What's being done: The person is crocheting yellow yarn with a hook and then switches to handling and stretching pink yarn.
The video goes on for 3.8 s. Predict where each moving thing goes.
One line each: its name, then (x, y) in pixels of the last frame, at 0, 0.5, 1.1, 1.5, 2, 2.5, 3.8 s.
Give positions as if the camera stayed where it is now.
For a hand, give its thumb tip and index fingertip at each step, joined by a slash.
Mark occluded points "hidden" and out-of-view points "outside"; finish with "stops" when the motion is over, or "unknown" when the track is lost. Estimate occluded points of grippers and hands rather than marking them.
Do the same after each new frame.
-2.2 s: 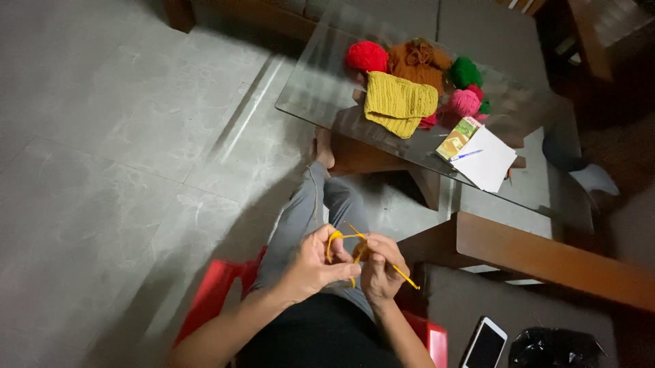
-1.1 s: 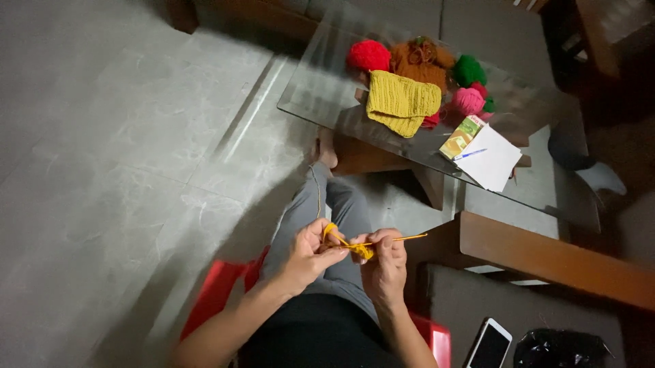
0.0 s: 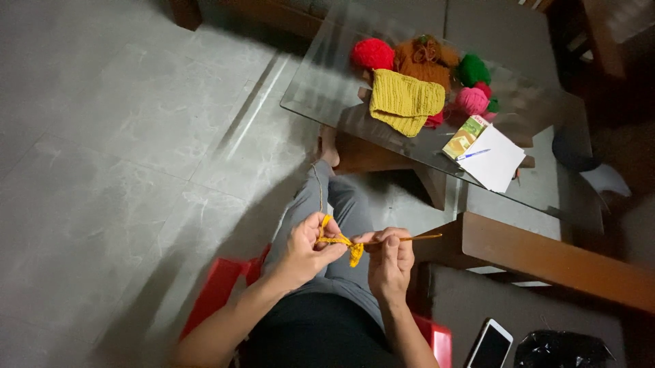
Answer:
orange crochet hook: (401, 239) (400, 239) (394, 250) (372, 263) (352, 263) (396, 235) (449, 223)
small yellow crochet piece: (353, 249) (354, 251) (350, 249) (336, 236) (329, 230) (344, 236) (341, 161)
left hand: (344, 250)/(338, 233) (342, 249)/(336, 232) (338, 244)/(333, 236) (339, 240)/(338, 235) (328, 233)/(323, 222) (334, 230)/(330, 208) (340, 165)/(338, 163)
right hand: (396, 236)/(383, 239) (397, 236)/(383, 239) (380, 248)/(369, 242) (356, 251)/(348, 246) (336, 248)/(333, 244) (390, 229)/(377, 231) (446, 219)/(439, 212)

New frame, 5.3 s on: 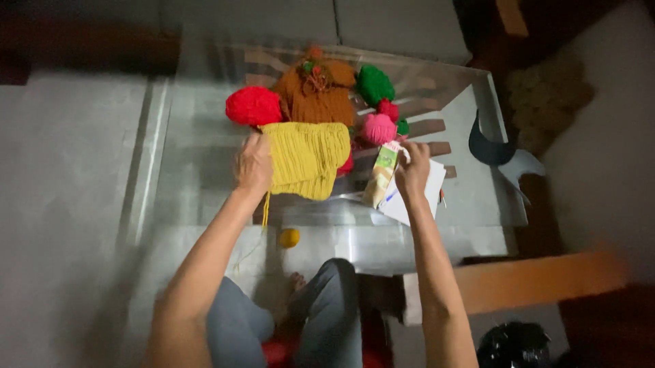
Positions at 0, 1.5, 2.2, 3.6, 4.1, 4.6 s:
orange crochet hook: hidden (394, 209) (333, 284) hidden hidden (318, 324)
small yellow crochet piece: (265, 194) (255, 190) (241, 184) stops
large pink yarn ball: (379, 129) (370, 208) (300, 281) outside stops
left hand: (266, 152)/(269, 144) (252, 155)/(246, 155) (307, 301)/(292, 255) (287, 329)/(293, 307) (308, 357)/(304, 351) (297, 339)/(299, 330)
right hand: (401, 151)/(400, 144) (397, 206)/(371, 205) (334, 275)/(314, 268) (307, 361)/(305, 358) (300, 340)/(298, 342) (300, 329)/(302, 332)

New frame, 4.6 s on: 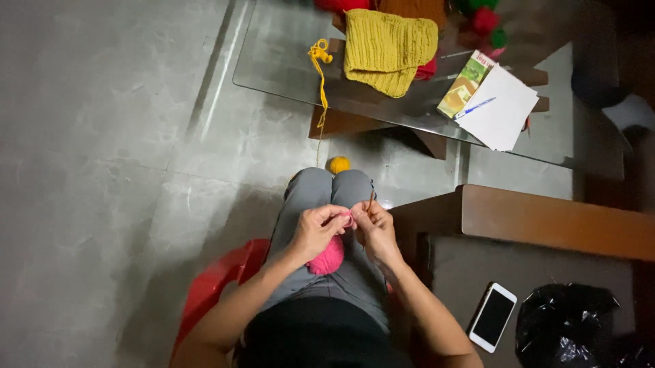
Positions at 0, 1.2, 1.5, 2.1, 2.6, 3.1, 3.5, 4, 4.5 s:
orange crochet hook: (369, 208) (365, 223) (357, 228) (369, 209) (368, 208) (385, 208) (364, 222) (364, 224) (376, 215)
left hand: (346, 219)/(348, 213) (345, 217)/(343, 221) (343, 215)/(341, 220) (350, 235)/(345, 222) (341, 231)/(344, 218) (338, 225)/(338, 216) (334, 221)/(336, 214) (330, 221)/(339, 210) (326, 211)/(333, 205)
right hand: (352, 208)/(353, 212) (344, 225)/(344, 220) (340, 224)/(343, 222) (355, 212)/(354, 218) (359, 210)/(358, 217) (370, 213)/(372, 206) (343, 226)/(346, 216) (344, 229)/(347, 227) (357, 222)/(360, 221)

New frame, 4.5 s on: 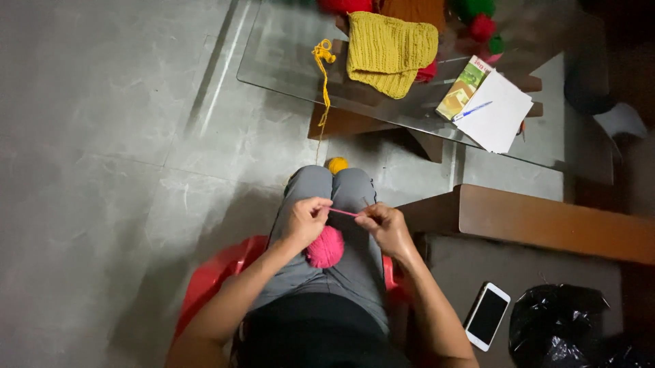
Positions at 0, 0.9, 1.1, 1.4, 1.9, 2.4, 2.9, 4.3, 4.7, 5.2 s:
orange crochet hook: (375, 213) (569, 243) hidden hidden hidden hidden hidden hidden hidden hidden
large pink yarn ball: (324, 247) (325, 264) (328, 261) (328, 250) (217, 186) stops
left hand: (325, 209)/(332, 202) (344, 270)/(344, 247) (335, 279)/(345, 253) (347, 253)/(344, 244) (370, 256)/(384, 262) (312, 161)/(320, 174) (268, 172)/(269, 181) (254, 130)/(256, 131) (173, 111)/(182, 117) (71, 103)/(90, 112)
right hand: (356, 219)/(359, 218) (643, 264)/(632, 272) unknown

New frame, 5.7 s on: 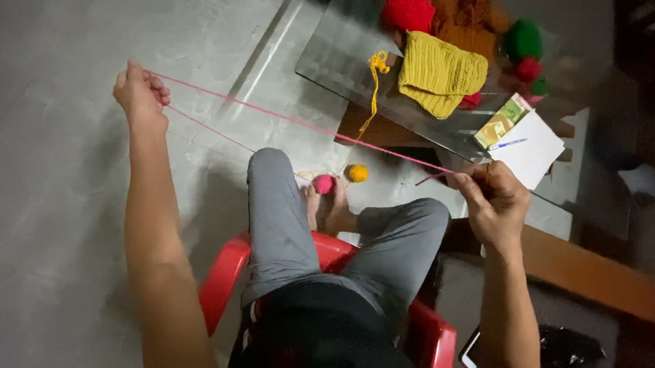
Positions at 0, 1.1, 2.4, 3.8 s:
left hand: (132, 62)/(146, 77) (126, 36)/(139, 54) (232, 173)/(230, 179) (357, 237)/(347, 242)
right hand: (458, 174)/(467, 188) (465, 194)/(471, 201) (448, 198)/(454, 202) (437, 276)/(431, 276)

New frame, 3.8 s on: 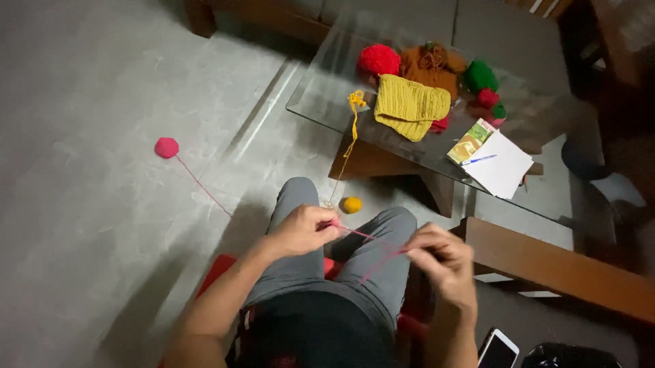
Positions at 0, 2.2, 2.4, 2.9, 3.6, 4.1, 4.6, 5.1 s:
orange crochet hook: hidden (465, 263) (467, 263) (450, 254) hidden hidden hidden (384, 242)
left hand: (341, 232)/(332, 237) (307, 360)/(438, 335) (298, 359)/(430, 324) outside/(434, 340) (343, 240)/(329, 171) (349, 251)/(338, 180) (348, 246)/(316, 172) (351, 241)/(319, 170)
right hand: (410, 252)/(405, 254) (451, 259)/(449, 259) (453, 262)/(452, 259) (424, 253)/(422, 253) (382, 247)/(385, 246) (355, 252)/(355, 250) (352, 250)/(352, 237) (356, 244)/(355, 227)

